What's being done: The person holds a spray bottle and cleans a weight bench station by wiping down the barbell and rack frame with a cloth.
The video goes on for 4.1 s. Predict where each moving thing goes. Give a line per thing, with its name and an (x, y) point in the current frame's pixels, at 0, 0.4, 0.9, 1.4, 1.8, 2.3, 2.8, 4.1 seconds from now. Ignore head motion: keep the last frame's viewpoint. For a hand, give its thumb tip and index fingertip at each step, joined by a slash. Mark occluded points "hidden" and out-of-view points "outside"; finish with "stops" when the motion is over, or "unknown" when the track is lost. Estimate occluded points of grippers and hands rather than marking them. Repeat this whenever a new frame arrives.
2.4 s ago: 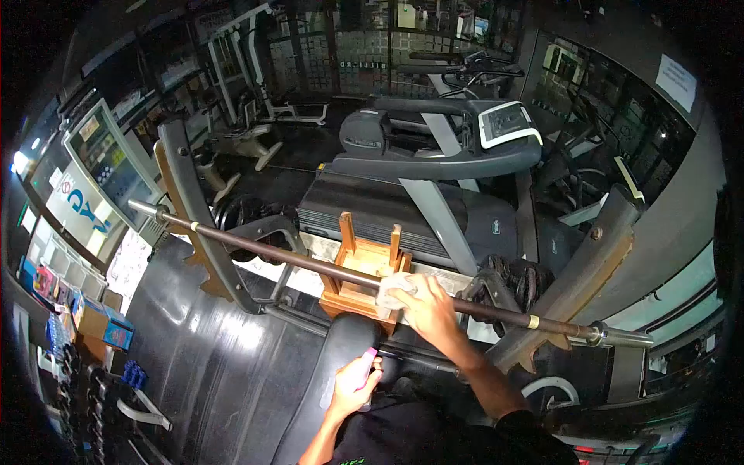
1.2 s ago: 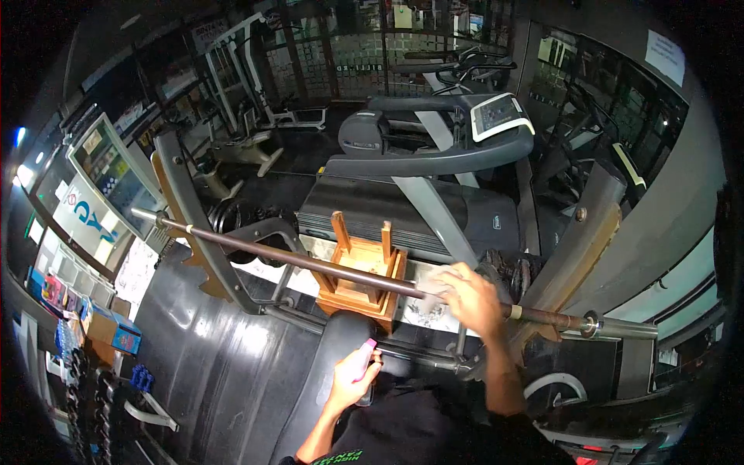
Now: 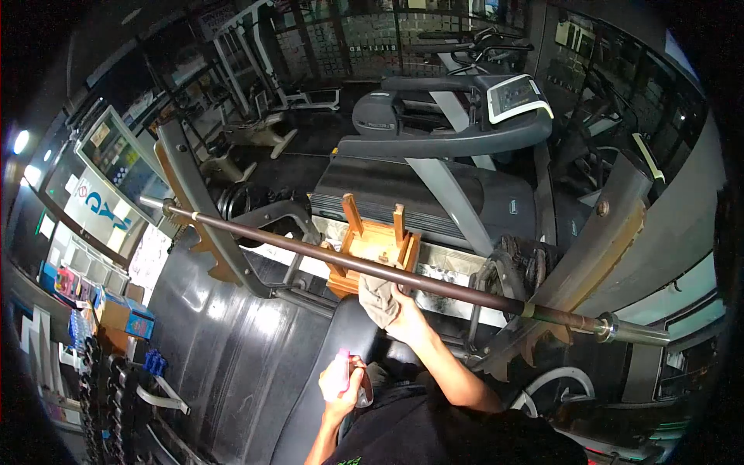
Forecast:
clear spray bottle with pink nozzle: (350, 377) (357, 374) (369, 365) (365, 367) (369, 367) (375, 360) (389, 358) (402, 363)
light grey cleaning cloth: (378, 299) (425, 319) (424, 287) (371, 269) (404, 283) (503, 304) (436, 281) (531, 298)
left hand: (359, 366)/(356, 357) (372, 368)/(369, 357) (387, 364)/(385, 351) (383, 364)/(381, 353) (386, 364)/(384, 349) (393, 358)/(393, 342) (406, 359)/(407, 346) (418, 362)/(421, 350)
right hand: (393, 283)/(378, 278) (434, 309)/(416, 302) (444, 303)/(437, 276) (389, 278)/(369, 254) (428, 295)/(402, 273) (523, 311)/(502, 289) (451, 296)/(441, 276) (530, 315)/(535, 291)

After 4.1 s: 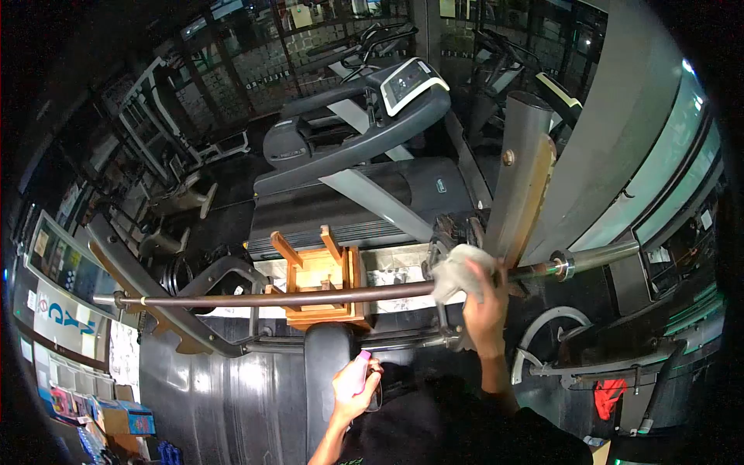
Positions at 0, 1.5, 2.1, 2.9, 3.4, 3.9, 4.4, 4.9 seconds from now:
clear spray bottle with pink nozzle: (362, 375) (401, 428) (410, 334) (461, 272) (456, 237) (457, 228) (446, 272) (426, 283)
light grey cleaning cloth: (460, 272) (492, 372) (506, 311) (526, 312) (515, 309) (528, 269) (531, 103) (507, 235)
left hand: (376, 369)/(374, 357) (422, 427)/(416, 407) (429, 343)/(426, 306) (479, 282)/(475, 270) (481, 242)/(474, 237) (478, 234)/(474, 222) (465, 283)/(470, 263) (443, 299)/(451, 281)
right hand: (468, 288)/(461, 264) (513, 361)/(495, 348) (529, 305)/(513, 287) (549, 312)/(539, 293) (539, 309)/(526, 290) (543, 268)/(542, 250) (540, 135)/(536, 98) (500, 254)/(498, 232)

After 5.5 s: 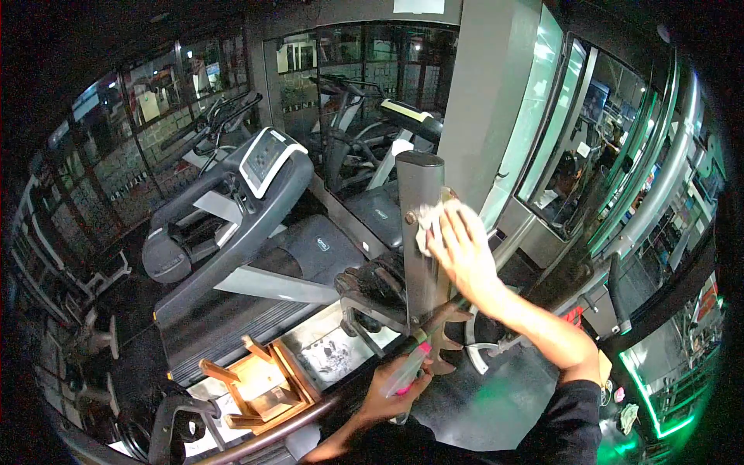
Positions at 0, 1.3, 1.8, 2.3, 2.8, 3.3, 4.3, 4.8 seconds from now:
clear spray bottle with pink nozzle: (407, 372) (382, 369) (364, 379) (389, 382) (387, 384) (400, 391) (401, 387) (398, 383)
light grey cleaning cloth: (434, 223) (400, 160) (398, 160) (396, 160) (433, 278) (408, 197) (432, 227) (435, 270)
left hand: (428, 375)/(428, 357) (406, 369)/(401, 353) (391, 374)/(384, 358) (416, 381)/(412, 362) (412, 386)/(410, 368) (424, 395)/(424, 377) (421, 391)/(423, 372) (419, 388)/(421, 369)
right hand: (445, 250)/(434, 229) (399, 176)/(401, 168) (382, 302)/(384, 300) (400, 192)/(393, 174) (450, 277)/(436, 265) (391, 218)/(385, 202) (422, 254)/(417, 238) (438, 281)/(427, 276)

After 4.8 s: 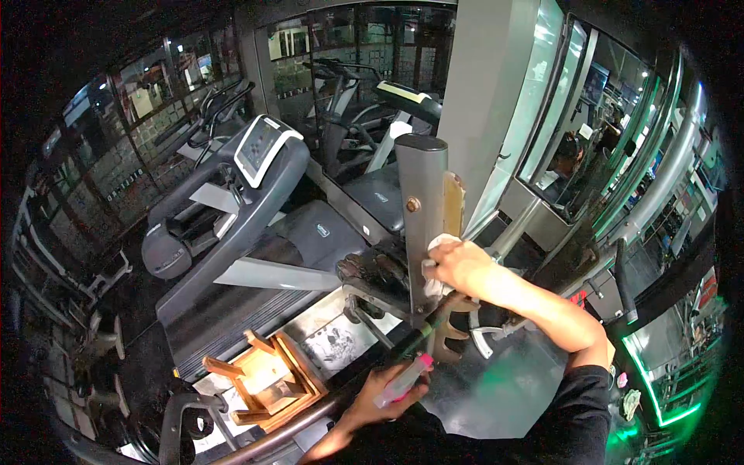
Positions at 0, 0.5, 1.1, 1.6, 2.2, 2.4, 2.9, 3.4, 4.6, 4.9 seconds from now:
clear spray bottle with pink nozzle: (403, 382) (378, 378) (373, 382) (388, 388) (404, 389) (404, 387) (398, 389) (385, 386) (391, 389) (376, 393)
light grey cleaning cloth: (439, 260) (443, 224) (434, 182) (446, 276) (415, 145) (398, 133) (395, 131) (389, 152) (429, 188) (445, 238)
left hand: (425, 387)/(427, 367) (407, 380)/(406, 359) (402, 384)/(400, 362) (414, 393)/(415, 372) (428, 394)/(430, 371) (428, 390)/(428, 368) (422, 391)/(420, 370) (412, 389)/(409, 365) (415, 396)/(415, 374) (403, 398)/(402, 374)
right hand: (443, 271)/(432, 267) (450, 250)/(440, 235) (456, 214)/(433, 199) (453, 290)/(440, 274) (435, 164)/(428, 133) (411, 144)/(404, 125) (379, 149)/(384, 142) (389, 190)/(388, 184) (430, 219)/(424, 196) (451, 268)/(450, 256)

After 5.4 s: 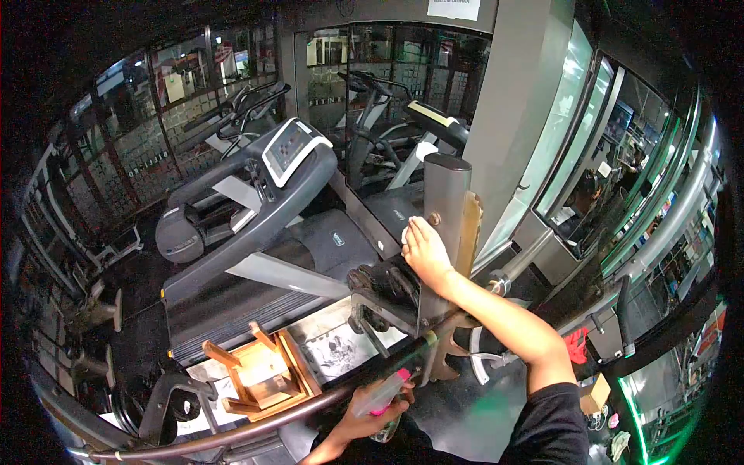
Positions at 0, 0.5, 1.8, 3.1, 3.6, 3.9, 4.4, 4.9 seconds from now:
clear spray bottle with pink nozzle: (384, 395) (384, 389) (379, 378) (380, 386) (381, 393) (372, 395) (378, 390) (380, 392)
light grey cleaning cloth: (408, 232) (459, 237) (458, 289) (431, 269) (423, 288) (413, 255) (461, 213) (463, 309)
left hand: (409, 403)/(410, 383) (409, 397)/(410, 376) (405, 386)/(406, 366) (403, 391)/(403, 373) (404, 400)/(405, 380) (396, 401)/(395, 382) (402, 397)/(403, 377) (403, 400)/(405, 379)
right hand: (411, 248)/(413, 228) (465, 257)/(459, 241) (458, 311)/(450, 295) (432, 293)/(431, 286) (425, 302)/(425, 299) (421, 272)/(419, 261) (466, 245)/(455, 224) (478, 311)/(459, 306)

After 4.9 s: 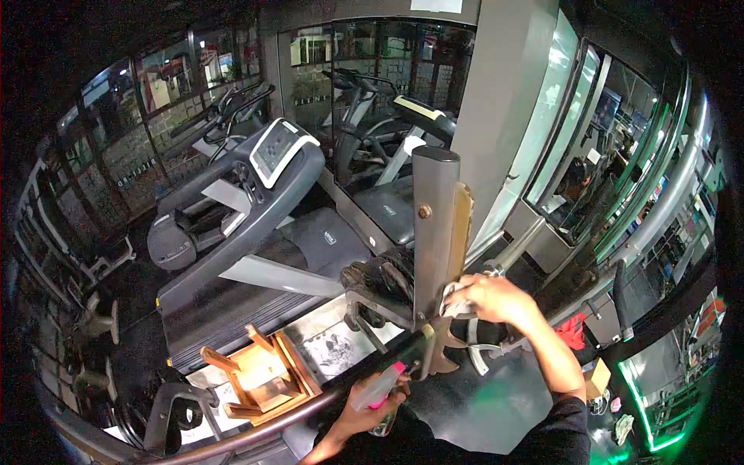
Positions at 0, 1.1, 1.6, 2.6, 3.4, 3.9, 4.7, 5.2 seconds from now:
clear spray bottle with pink nozzle: (380, 388) (434, 359) (457, 373) (485, 410) (504, 324) (517, 309) (519, 273) (514, 272)
light grey cleaning cloth: (458, 301) (506, 296) (473, 288) (495, 316) (497, 256) (491, 240) (504, 209) (489, 218)
left hand: (404, 395)/(404, 374) (445, 355)/(439, 328) (468, 366)/(455, 347) (491, 402)/(483, 389) (519, 318)/(490, 307) (530, 295)/(503, 294) (523, 261)/(510, 260) (510, 261)/(508, 266)
right hand: (473, 302)/(454, 298) (516, 290)/(515, 273) (476, 300)/(470, 287) (501, 312)/(498, 297) (506, 246)/(493, 240) (502, 224)/(482, 227) (507, 190)/(492, 200) (490, 201)/(476, 210)

